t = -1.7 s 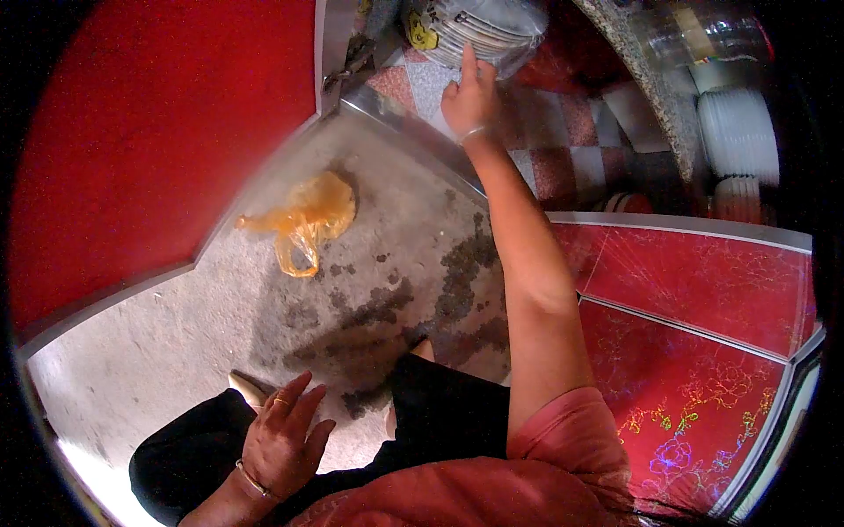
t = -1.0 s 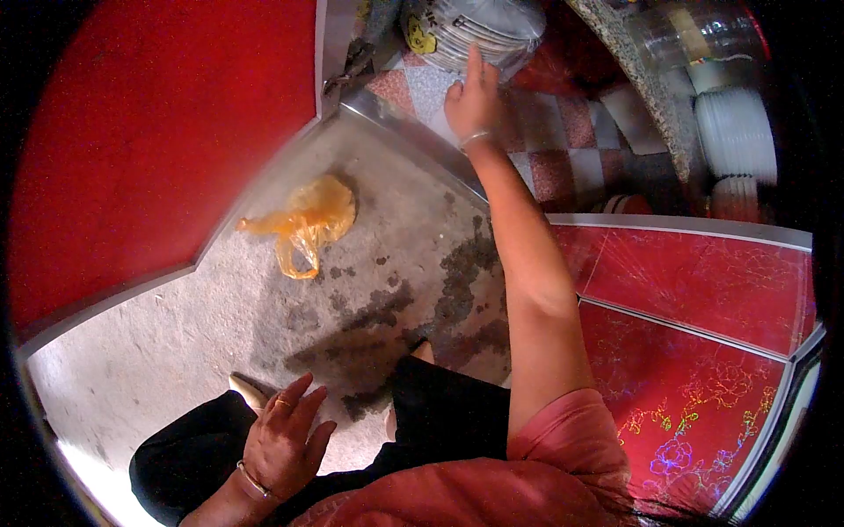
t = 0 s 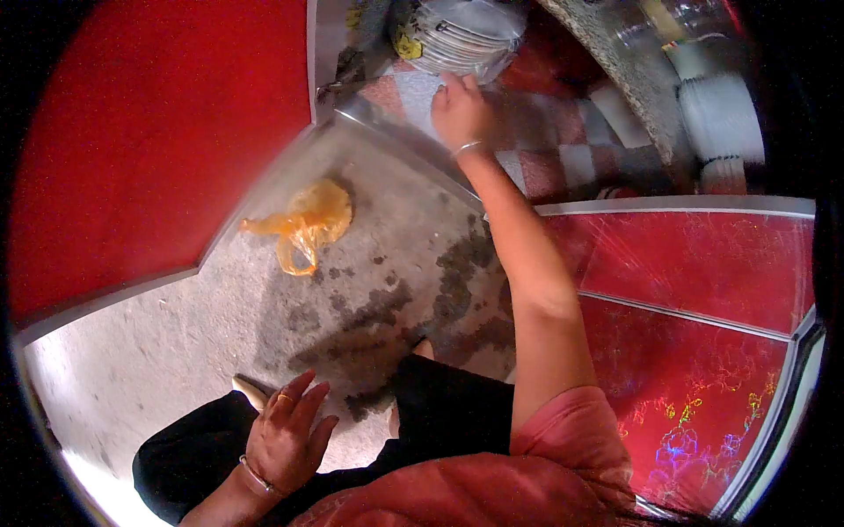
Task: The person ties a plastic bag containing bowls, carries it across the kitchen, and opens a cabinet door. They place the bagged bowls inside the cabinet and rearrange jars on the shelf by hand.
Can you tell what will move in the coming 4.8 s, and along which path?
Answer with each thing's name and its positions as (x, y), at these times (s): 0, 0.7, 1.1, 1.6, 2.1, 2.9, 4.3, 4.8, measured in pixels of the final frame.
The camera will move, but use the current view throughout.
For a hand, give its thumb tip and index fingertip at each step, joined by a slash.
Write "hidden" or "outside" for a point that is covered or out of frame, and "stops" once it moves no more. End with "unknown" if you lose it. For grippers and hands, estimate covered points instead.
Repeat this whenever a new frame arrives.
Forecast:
orange plastic bag: (311, 219) (311, 219) (294, 227) (333, 163) (399, 78) (379, 56) (385, 76) (385, 76)
clear jar with yellow lid: hidden hidden hidden hidden hidden hidden outside (467, 9)
left hand: (331, 425)/(323, 391) (334, 432)/(333, 400) (334, 434)/(327, 400) (338, 437)/(334, 403) (333, 429)/(331, 398) (316, 417)/(317, 397) (334, 438)/(336, 410) (336, 440)/(329, 398)
right hand: (442, 92)/(445, 71) (333, 213)/(312, 180) (307, 224)/(300, 215) (341, 160)/(337, 147) (406, 59)/(419, 54) (361, 50)/(369, 42) outside (467, 24)/(532, 10)

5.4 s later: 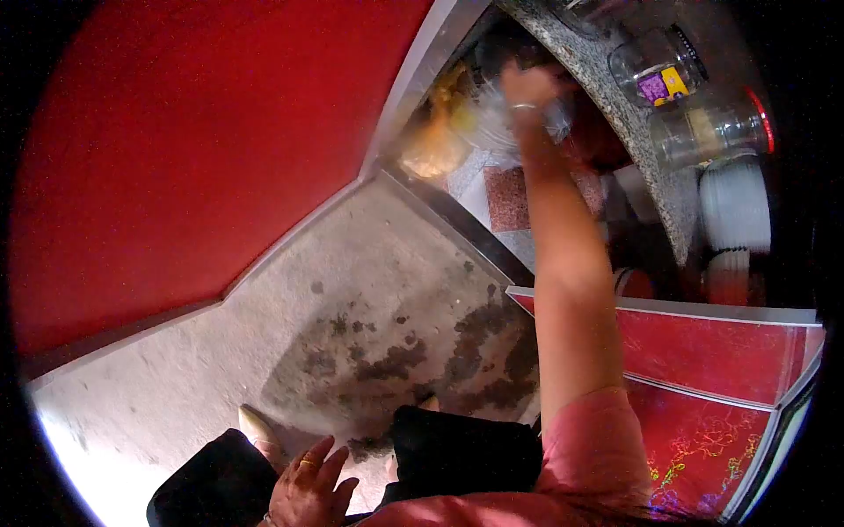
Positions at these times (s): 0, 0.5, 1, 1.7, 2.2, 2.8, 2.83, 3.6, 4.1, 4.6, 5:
clear jar with purple and yellow label: (657, 71) (657, 71) (658, 56) (644, 56) (603, 104) (563, 107) (562, 104) (542, 89) (552, 96) (566, 106) (566, 106)
clear jar with red lid and beige label: (709, 129) (709, 129) (709, 129) (709, 129) (709, 129) (709, 129) (709, 129) (709, 129) (709, 129) (702, 130) (702, 152)
left hand: (352, 483)/(345, 450) (353, 470)/(348, 445) (370, 475)/(369, 444) (370, 484)/(367, 456) (367, 481)/(370, 456) (366, 484)/(360, 455) (365, 485)/(359, 455) (359, 471)/(353, 443) (370, 476)/(369, 449) (381, 494)/(381, 465) (378, 489)/(380, 461)
right hand: (511, 54)/(554, 50) (502, 78)/(522, 62) (683, 50)/(741, 62) (653, 61)/(707, 45) (624, 127)/(701, 100) (597, 95)/(603, 93) (598, 92)/(603, 91) (576, 69)/(578, 67) (593, 149)/(610, 137) (705, 110)/(728, 131) (722, 152)/(748, 163)

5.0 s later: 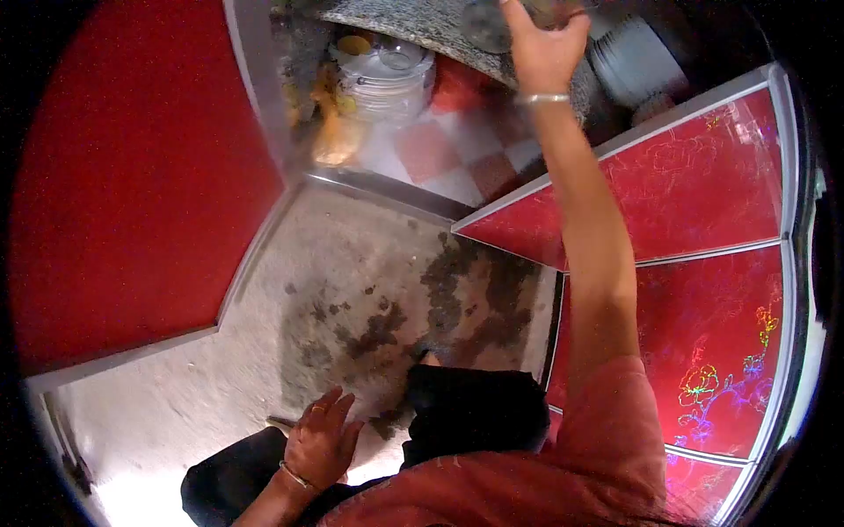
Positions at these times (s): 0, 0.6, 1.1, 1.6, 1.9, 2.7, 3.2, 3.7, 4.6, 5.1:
clear jar with red lid and beige label: (521, 18) (431, 126) (446, 103) (436, 100) (432, 95) hidden hidden hidden (439, 78) (439, 78)
clear jar with orange-red lid: outside outside outside outside outside outside (368, 83) (379, 68) (365, 51) (373, 48)
left hand: (358, 428)/(350, 399) (338, 404)/(333, 381) (334, 401)/(325, 380) (334, 401)/(325, 378) (338, 400)/(331, 376) (337, 411)/(329, 383) stops
right hand: (508, 2)/outside (415, 150)/(452, 133) (436, 98)/(461, 94) (425, 96)/(456, 86) (420, 98)/(444, 89) outside (347, 121)/(393, 38) (374, 61)/(391, 63) (343, 48)/(386, 28) (343, 58)/(398, 32)

